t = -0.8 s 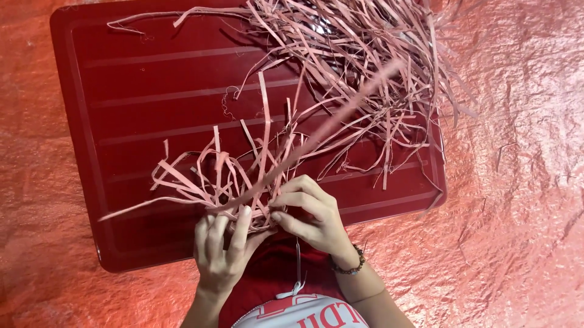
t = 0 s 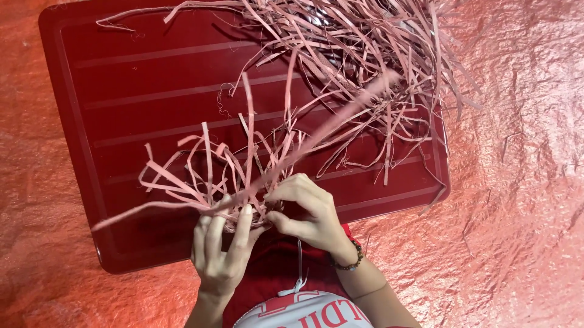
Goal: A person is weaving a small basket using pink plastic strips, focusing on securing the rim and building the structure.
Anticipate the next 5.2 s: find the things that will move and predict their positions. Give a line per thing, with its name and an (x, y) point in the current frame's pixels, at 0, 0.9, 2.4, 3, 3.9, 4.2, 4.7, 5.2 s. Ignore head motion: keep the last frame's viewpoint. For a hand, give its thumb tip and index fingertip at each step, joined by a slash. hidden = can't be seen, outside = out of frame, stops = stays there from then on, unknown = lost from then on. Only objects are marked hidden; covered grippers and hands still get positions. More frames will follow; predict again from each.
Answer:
left hand: (266, 225)/(246, 211) (251, 229)/(223, 218) (229, 228)/(241, 220) (235, 226)/(252, 219) (242, 222)/(259, 208) (256, 220)/(256, 209) (250, 219)/(248, 213) (251, 219)/(249, 209)
right hand: (268, 211)/(270, 198) (280, 182)/(282, 184) (276, 201)/(281, 194) (275, 207)/(279, 202) (276, 210)/(279, 200) (280, 209)/(286, 189) (275, 205)/(278, 200) (255, 222)/(261, 198)

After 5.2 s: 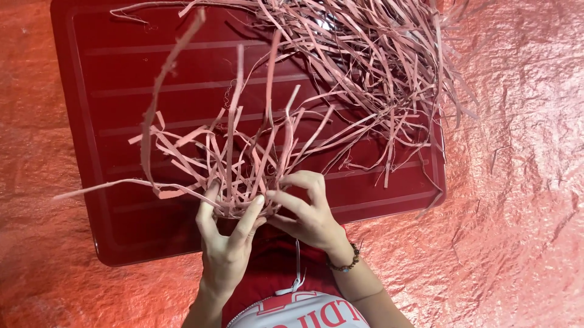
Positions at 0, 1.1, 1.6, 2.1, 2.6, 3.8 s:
partly woven pink strip basket: (245, 185) (255, 186) (261, 189) (267, 190) (283, 183) (286, 187)
left hand: (257, 214)/(258, 202) (248, 206)/(255, 204) (258, 228)/(231, 220) (256, 220)/(238, 205) (278, 206)/(272, 186) (281, 216)/(277, 208)
right hand: (263, 216)/(271, 191) (286, 211)/(291, 181) (293, 210)/(299, 180) (300, 206)/(304, 178) (304, 205)/(318, 178) (292, 195)/(289, 196)

